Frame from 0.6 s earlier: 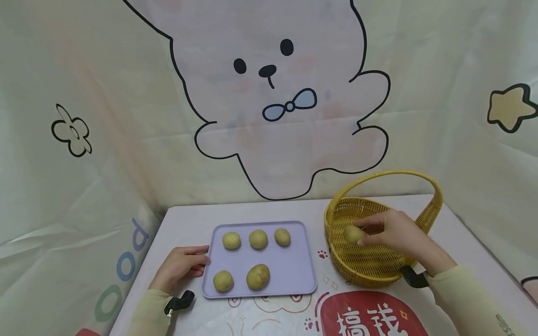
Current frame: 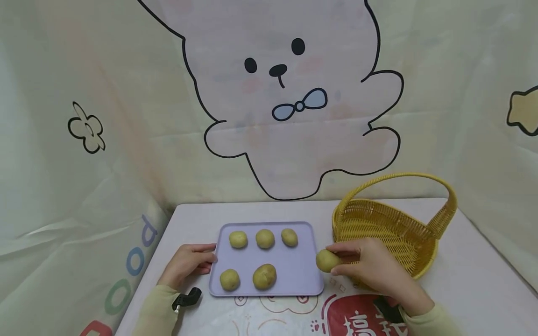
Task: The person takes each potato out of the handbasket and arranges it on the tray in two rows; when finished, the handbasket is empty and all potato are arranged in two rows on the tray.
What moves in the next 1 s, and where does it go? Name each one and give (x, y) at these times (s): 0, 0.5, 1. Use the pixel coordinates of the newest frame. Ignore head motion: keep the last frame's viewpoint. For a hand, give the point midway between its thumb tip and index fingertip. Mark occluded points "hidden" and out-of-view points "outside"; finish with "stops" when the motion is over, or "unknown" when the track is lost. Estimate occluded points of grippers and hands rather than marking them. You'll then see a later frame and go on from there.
small yellow potato: (328, 260) (295, 265) (294, 268)
right hand: (331, 263) (299, 267) (297, 271)

